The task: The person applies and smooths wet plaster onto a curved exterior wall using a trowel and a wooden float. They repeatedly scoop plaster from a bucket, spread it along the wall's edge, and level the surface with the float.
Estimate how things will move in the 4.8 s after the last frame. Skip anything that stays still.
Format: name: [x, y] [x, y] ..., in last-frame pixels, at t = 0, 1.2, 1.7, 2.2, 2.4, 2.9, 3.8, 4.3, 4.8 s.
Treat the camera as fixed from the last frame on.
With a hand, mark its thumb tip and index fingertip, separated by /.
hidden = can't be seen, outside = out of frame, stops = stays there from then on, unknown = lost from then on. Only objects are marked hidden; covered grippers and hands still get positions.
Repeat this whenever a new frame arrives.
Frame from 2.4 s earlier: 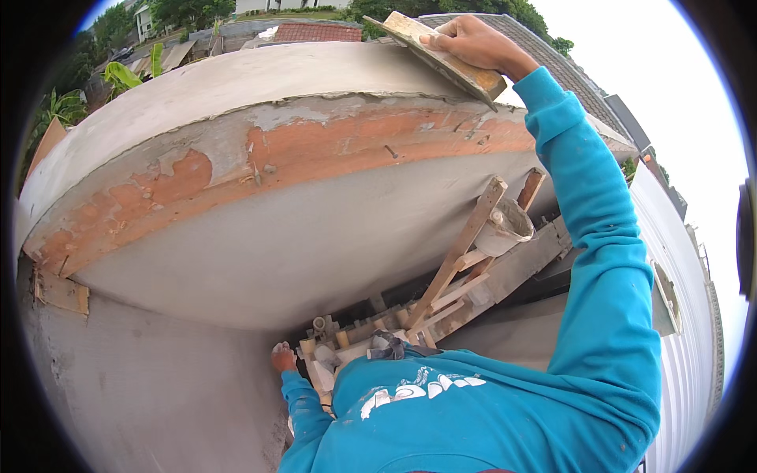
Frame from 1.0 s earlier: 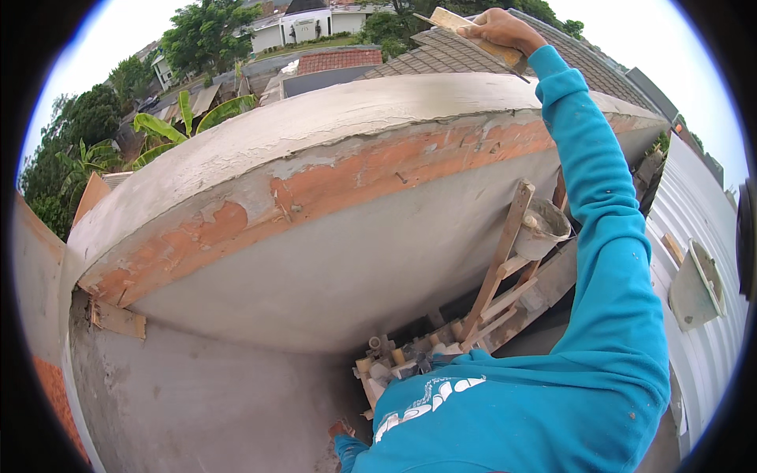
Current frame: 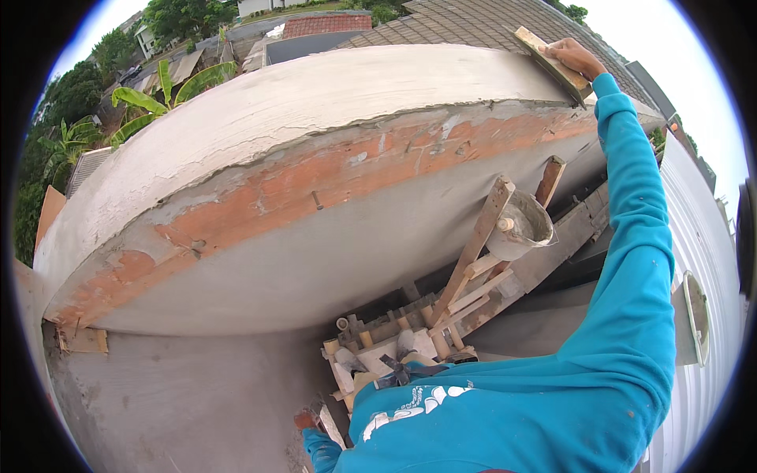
rectangular wooden plastering float: [550, 65] [98, 167] [62, 141] [40, 201] [42, 235] [137, 150] [49, 220] [59, 220] [139, 156]
left hand: [301, 402]/[302, 401] [299, 400]/[302, 401] [294, 425]/[294, 422] [303, 415]/[304, 415] [312, 424]/[314, 423] [327, 422]/[328, 424] [325, 436]/[326, 433] [325, 427]/[328, 426] [338, 418]/[336, 417]
right hand: [539, 49]/[547, 58] [67, 165]/[81, 158] unknown

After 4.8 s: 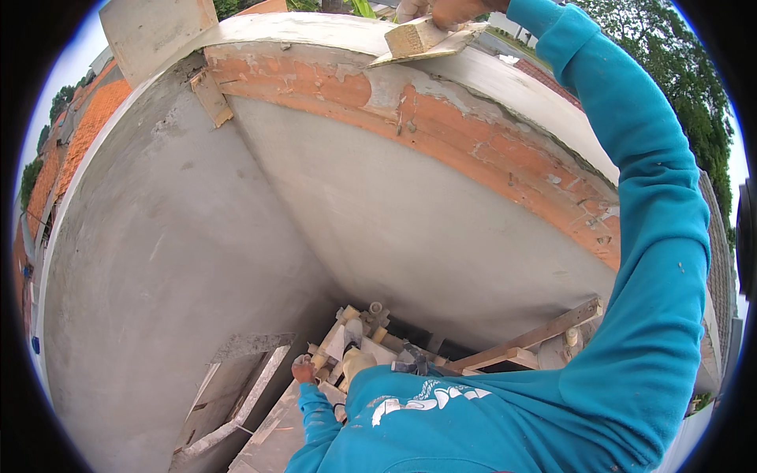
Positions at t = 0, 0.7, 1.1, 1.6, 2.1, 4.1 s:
rectangular wooden plastering float: [423, 43] [666, 211] [627, 126] [334, 7] [293, 19] [334, 20]
left hand: [307, 355]/[305, 353] [321, 354]/[319, 354] [397, 169]/[376, 130] [328, 4]/[305, 8] [280, 28]/[260, 25] [348, 9]/[333, 10]
right hand: [445, 23]/[407, 20] [674, 209]/[667, 178] [653, 130]/[630, 89] outside [490, 199]/[476, 137] [474, 322]/[477, 295]

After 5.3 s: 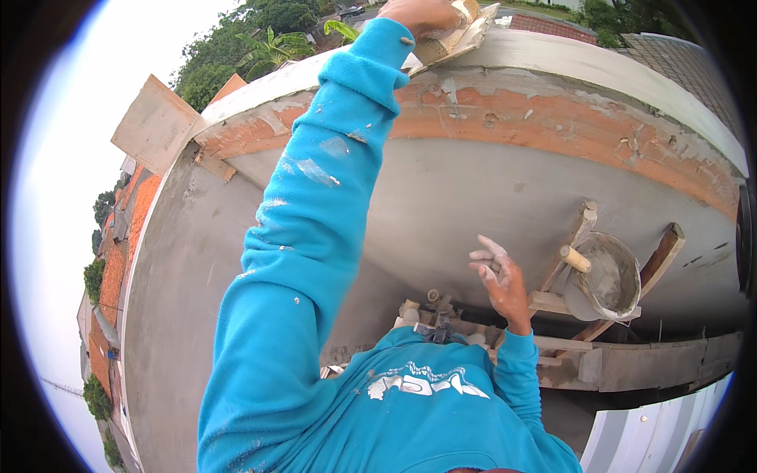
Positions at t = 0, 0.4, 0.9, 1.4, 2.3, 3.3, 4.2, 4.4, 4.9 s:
rectangular wooden plastering float: [455, 35] [595, 59] [608, 7] [210, 89] [244, 85] [664, 70] [547, 257] [513, 262] [658, 306]
left hand: [442, 23]/[432, 26] [586, 33]/[573, 25] [593, 2]/outside [204, 84]/[204, 87] [241, 79]/[230, 95] [663, 64]/[644, 48] [503, 285]/[540, 262] [473, 274]/[503, 266] [452, 195]/[458, 176]
right hand: [483, 268]/[482, 239] [506, 269]/[508, 242] [534, 284]/[541, 261] [478, 262]/[487, 244] [418, 251]/[419, 234] [511, 278]/[510, 253] [569, 311]/[568, 283] [541, 297]/[533, 267] [653, 340]/[665, 311]

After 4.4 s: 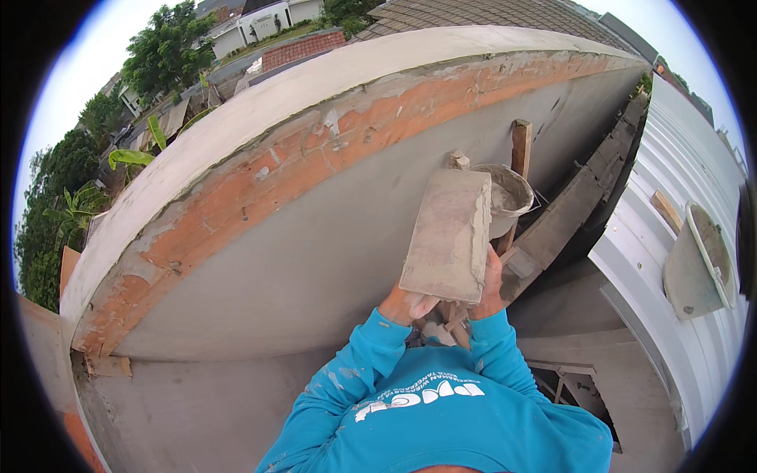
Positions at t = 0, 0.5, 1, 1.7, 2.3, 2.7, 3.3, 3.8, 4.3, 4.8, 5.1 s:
rectangular wooden plastering float: [450, 234] [561, 171] [609, 64] [548, 33] [454, 27] [308, 62] [74, 310] [427, 191] [477, 242] [442, 236] [434, 222]
left hand: [435, 266]/[446, 243] [371, 222]/[356, 206] [347, 176]/[296, 193] [352, 174]/[302, 193] [366, 179]/[314, 197] [380, 179]/[332, 181] [369, 215]/[344, 204] [379, 271]/[385, 264] [428, 263]/[458, 279] [418, 249]/[429, 244] [415, 252]/[425, 245]
right hand: [487, 238]/[462, 226] [577, 189]/[568, 169] [617, 70]/[609, 61] [545, 27]/[548, 29] [453, 21]/[462, 20] [298, 57]/[329, 50] [80, 288]/[87, 270] [439, 224]/[435, 194] [466, 277]/[465, 257] [467, 242]/[454, 240] [467, 218]/[473, 196]

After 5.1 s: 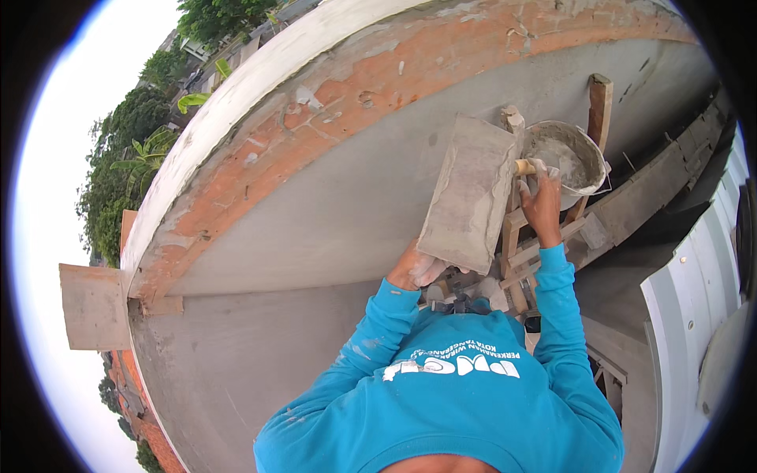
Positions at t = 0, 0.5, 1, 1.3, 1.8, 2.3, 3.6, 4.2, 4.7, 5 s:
rectangular wooden plastering float: [471, 193] [475, 199] [532, 177] [546, 176] [535, 161] [560, 147] [533, 167] [550, 170] [507, 187] [512, 186]
metal trowel with wooden handle: [530, 167] [580, 155] [609, 176] [612, 190] [599, 206] [595, 226] [586, 206] [592, 188] [584, 186] [583, 190]
left hand: [441, 225]/[458, 216] [452, 221]/[466, 217] [516, 189]/[528, 191] [533, 177]/[546, 185] [518, 156]/[531, 165] [540, 137]/[555, 145] [509, 159]/[523, 168] [529, 168]/[540, 175] [469, 210]/[485, 203] [465, 216]/[489, 199]
right hand: [523, 186]/[532, 161] [575, 160]/[585, 145] [629, 202]/[630, 202] [625, 239]/[617, 223] [587, 235]/[597, 221] [596, 255]/[595, 235] [588, 227]/[589, 217] [604, 208]/[600, 190] [600, 187]/[611, 174] [555, 202]/[532, 185]

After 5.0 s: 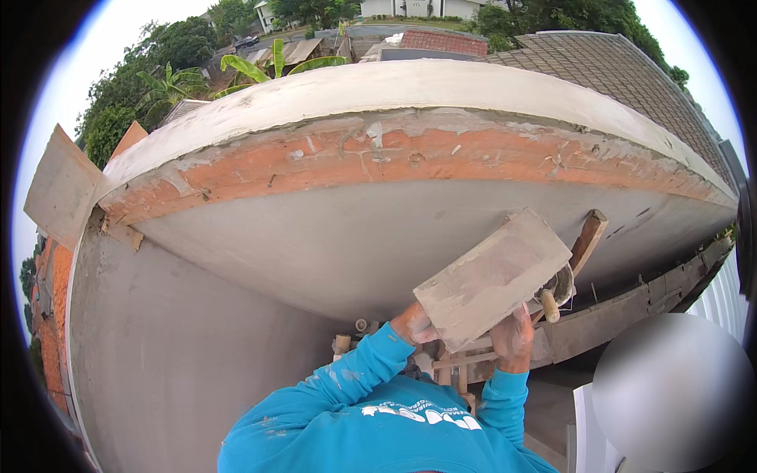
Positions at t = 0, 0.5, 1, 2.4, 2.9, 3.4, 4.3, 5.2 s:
rectangular wooden plastering float: [492, 279] [537, 276] [622, 252] [265, 67] [193, 97] [196, 250] [322, 221] [145, 52]
left hand: [444, 289]/[468, 283] [376, 287]/[396, 286] [261, 231]/[246, 226] [254, 230]/[227, 217] [257, 233]/[229, 215] [180, 277]/[205, 254] [191, 266]/[210, 243] [75, 274]/[61, 276]
right hand: [524, 303]/[509, 284] [556, 299]/[546, 277] [636, 281]/[631, 254] [239, 75]/[279, 33] [181, 99]/[202, 67] [203, 241]/[203, 233] [326, 235]/[330, 211] [158, 43]/[147, 20]

